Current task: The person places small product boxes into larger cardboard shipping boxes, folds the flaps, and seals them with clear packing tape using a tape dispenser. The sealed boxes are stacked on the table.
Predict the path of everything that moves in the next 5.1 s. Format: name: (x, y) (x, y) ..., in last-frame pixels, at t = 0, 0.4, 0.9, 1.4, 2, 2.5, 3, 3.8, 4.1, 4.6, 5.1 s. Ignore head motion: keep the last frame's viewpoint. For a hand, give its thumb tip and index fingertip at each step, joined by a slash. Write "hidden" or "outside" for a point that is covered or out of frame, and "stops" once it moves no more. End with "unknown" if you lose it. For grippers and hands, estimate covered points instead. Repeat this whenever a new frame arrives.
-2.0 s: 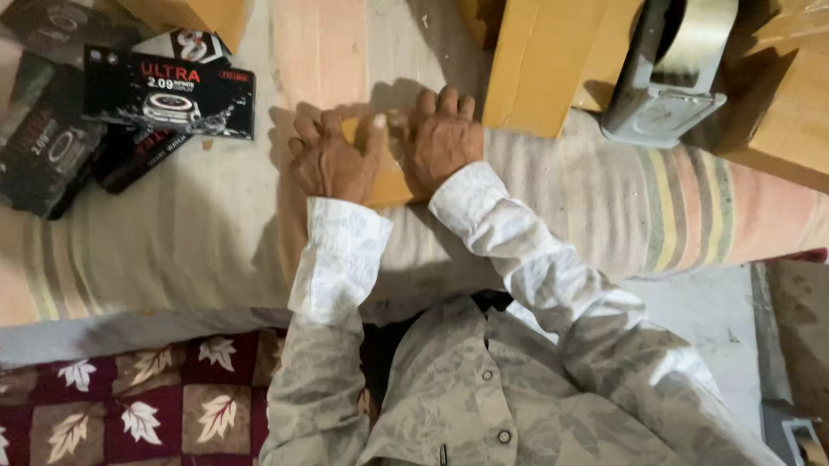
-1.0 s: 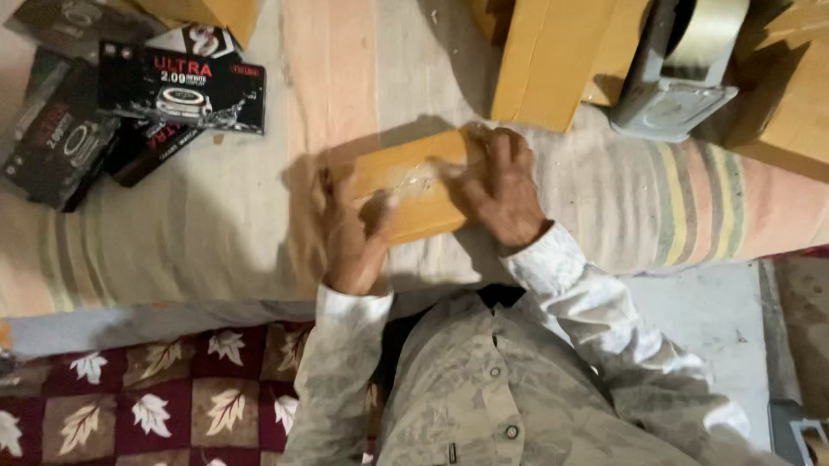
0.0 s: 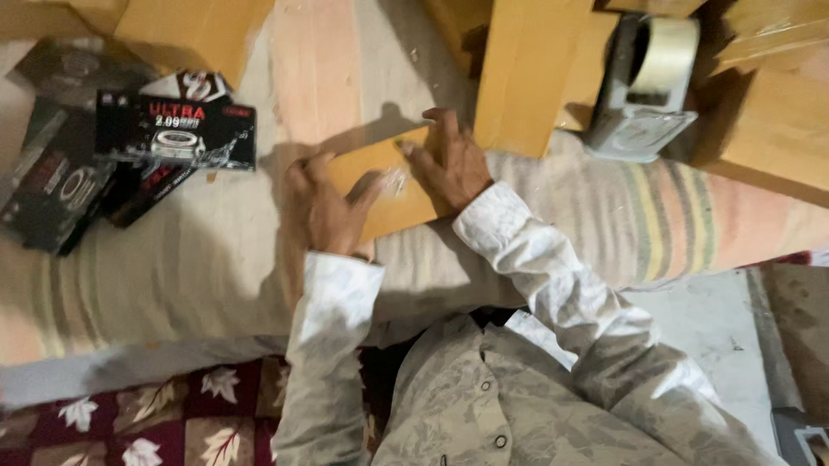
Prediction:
brown cardboard shipping box: (386, 184) (439, 135) hidden hidden hidden hidden hidden hidden hidden hidden hidden
brown cardboard shipping box: (194, 34) (194, 34) (194, 34) (194, 34) (194, 34) (194, 34) (197, 0) (402, 210) (405, 213) (373, 246) (358, 219)
black Ultra smartwatch box: hidden hidden hidden (249, 199) (271, 165) (379, 158) (381, 158) (370, 140) (370, 140) (367, 145) (438, 70)
left hand: (381, 180)/(325, 150) (332, 217)/(330, 205) (380, 234)/(369, 228) (366, 232)/(356, 226) (226, 156)/(163, 166) (221, 71)/(216, 82) (230, 65)/(200, 65) (379, 233)/(349, 200) (369, 236)/(342, 169) (303, 248)/(293, 201) (326, 233)/(298, 181)
right hand: (416, 148)/(438, 115) (508, 183)/(535, 101) unknown

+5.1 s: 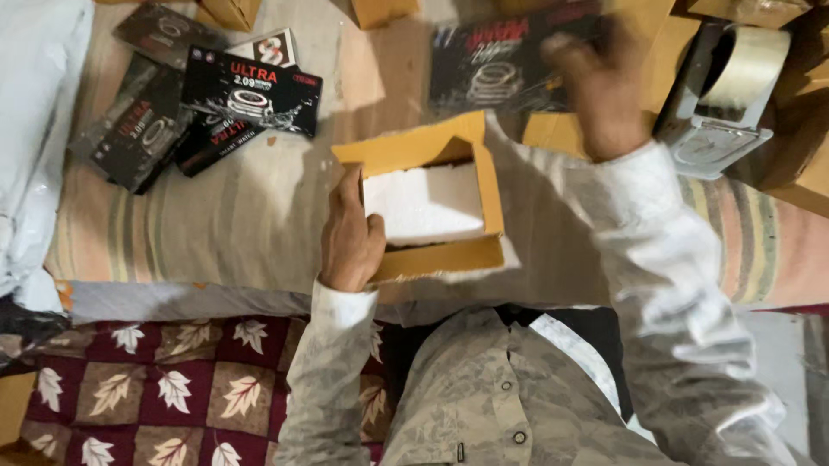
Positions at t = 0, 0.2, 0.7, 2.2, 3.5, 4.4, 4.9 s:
brown cardboard shipping box: (421, 201) (472, 187) (493, 196) (482, 174) (426, 151) stops
black Ultra smartwatch box: (516, 61) (510, 61) (558, 149) (480, 178) hidden (432, 128) (432, 128)
left hand: (374, 216)/(354, 162) (415, 191)/(399, 144) (420, 186)/(416, 135) (426, 166)/(424, 136) (470, 190)/(433, 130) (644, 190)/(671, 172) (610, 177)/(650, 161)
right hand: (544, 56)/(553, 37) (619, 81)/(587, 52) (625, 134)/(629, 116) (571, 194)/(539, 181) (604, 164)/(595, 145) (757, 99)/(801, 81) (721, 152)/(749, 155)

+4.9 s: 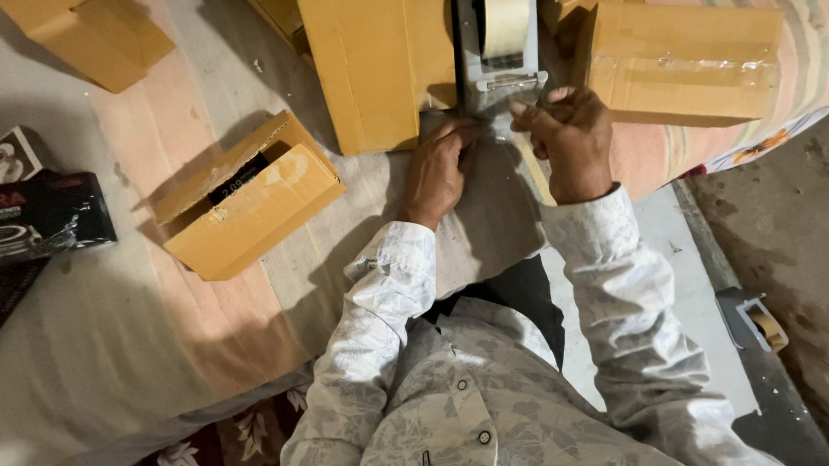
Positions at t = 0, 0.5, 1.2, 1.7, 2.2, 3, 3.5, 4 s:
left hand: (451, 150)/(477, 124) (474, 141)/(487, 118) (246, 221)/(214, 202) (242, 230)/(189, 207) (224, 238)/(189, 204) (218, 247)/(187, 215) (225, 167)/(213, 165) (225, 160)/(211, 164)
right hand: (523, 102)/(547, 96) (508, 106)/(510, 116) (381, 203)/(381, 197) (246, 181)/(193, 145) (267, 182)/(274, 111) (225, 270)/(211, 182) (227, 169)/(248, 136) (231, 162)/(253, 139)

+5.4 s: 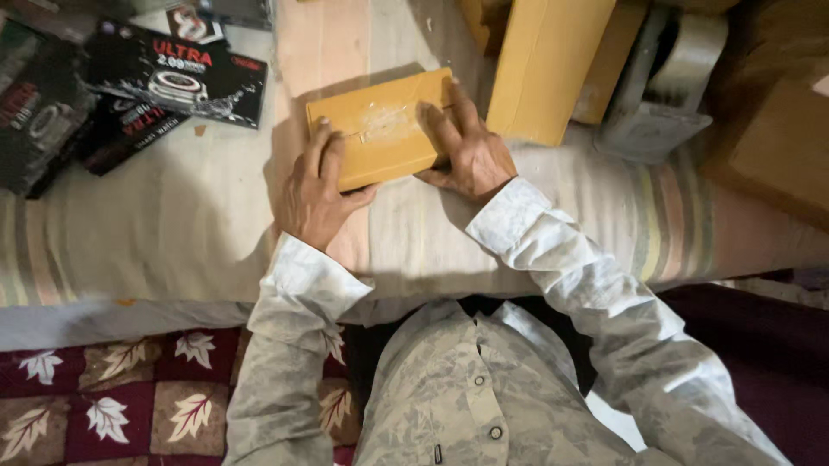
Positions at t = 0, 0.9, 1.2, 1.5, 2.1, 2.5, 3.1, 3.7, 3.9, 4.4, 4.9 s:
brown cardboard shipping box: (385, 129) (392, 141) (401, 141) (397, 152) (400, 176) outside (587, 100) (587, 100) (587, 100) (587, 93) (560, 69)
brown cardboard shipping box: hidden hidden hidden hidden outside outside outside (314, 5) (380, 138) stops
brown cardboard shipping box: (547, 67) (547, 67) (547, 67) (547, 67) (547, 67) (547, 67) (547, 67) (547, 67) (547, 67) (547, 67) (508, 67)
left hand: (373, 185)/(338, 133) (361, 135)/(344, 99) (388, 123)/(380, 102) (364, 120)/(348, 110) (340, 209)/(335, 164) (313, 202)/(319, 181) outside (292, 74)/(280, 60) (364, 216)/(340, 193) (363, 239)/(317, 215) (358, 231)/(327, 208)
right hand: (428, 176)/(428, 105) (417, 120)/(434, 80) (400, 119)/(405, 107) (421, 134)/(433, 106) (472, 176)/(456, 160) (736, 27)/(665, 20) (419, 196)/(426, 187) (441, 185)/(442, 164) (439, 180)/(449, 147) (507, 187)/(592, 128) (539, 122)/(595, 83)

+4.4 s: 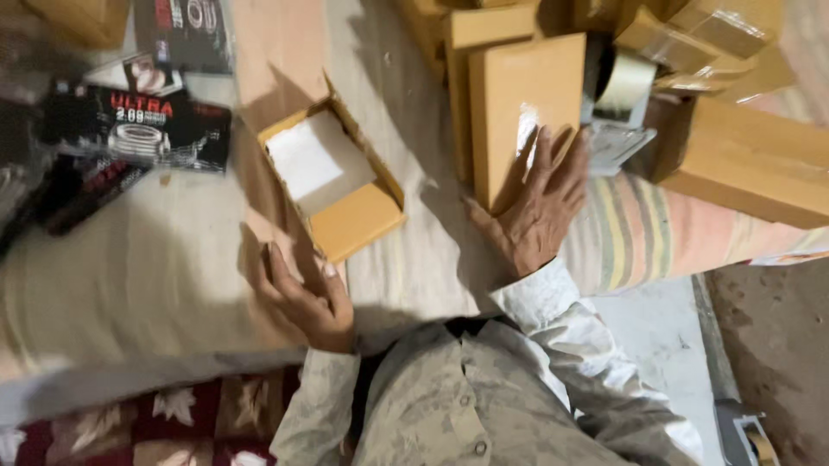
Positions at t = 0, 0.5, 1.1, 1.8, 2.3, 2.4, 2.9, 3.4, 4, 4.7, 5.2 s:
brown cardboard shipping box: (528, 119) (502, 94) (511, 121) hidden hidden hidden hidden hidden hidden hidden hidden
brown cardboard shipping box: (330, 179) (330, 179) (330, 179) (330, 179) (330, 179) (330, 179) (330, 179) (379, 200) (353, 183) (371, 163) (366, 171)
brown cardboard shipping box: (469, 71) (449, 97) (450, 104) hidden hidden hidden hidden hidden hidden hidden hidden
black Ultra smartwatch box: (137, 127) (137, 127) (137, 127) (137, 127) (137, 127) (137, 127) (139, 126) (321, 109) (347, 171) (374, 169) (364, 154)
left hand: (325, 273)/(273, 255) (319, 266)/(283, 245) (325, 262)/(299, 242) (335, 267)/(309, 246) (257, 257)/(235, 239) (227, 214)/(193, 192) (181, 154)/(159, 66) (360, 167)/(334, 146) (372, 232)/(354, 134) (398, 199)/(391, 158) (327, 195)/(281, 165)
right hand: (464, 209)/(539, 148) (489, 143)/(539, 100) (528, 162)/(510, 137) unknown

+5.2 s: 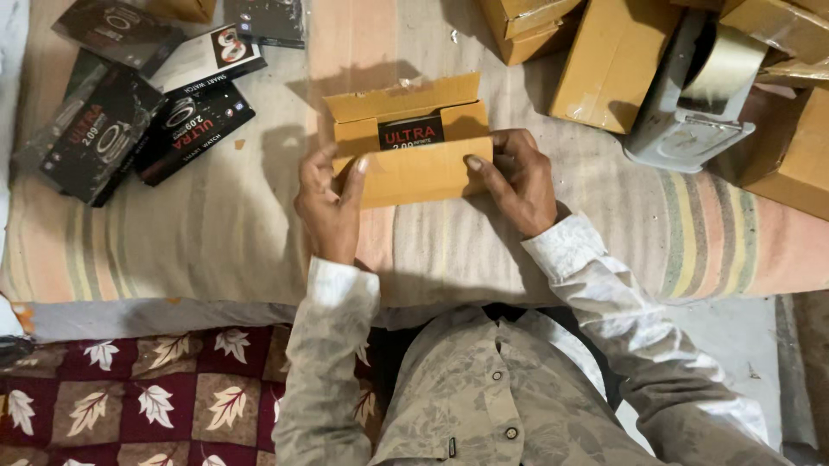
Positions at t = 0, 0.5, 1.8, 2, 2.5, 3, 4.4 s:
brown cardboard shipping box: (409, 149) (425, 153) (399, 166) (399, 166) (399, 166) (407, 167) (412, 162)
black Ultra smartwatch box: (411, 133) hidden (394, 150) (394, 150) (394, 150) hidden hidden
left hand: (370, 166)/(334, 138) (436, 183)/(401, 138) (637, 152)/(621, 157) (638, 155)/(628, 156) (519, 177)/(508, 149) (403, 181)/(387, 156) (378, 188)/(368, 157)
right hand: (472, 164)/(479, 139) (518, 158)/(528, 129) (688, 140)/(696, 144) (681, 145)/(679, 151) (662, 206)/(660, 217) (461, 173)/(469, 178) (374, 171)/(382, 138)

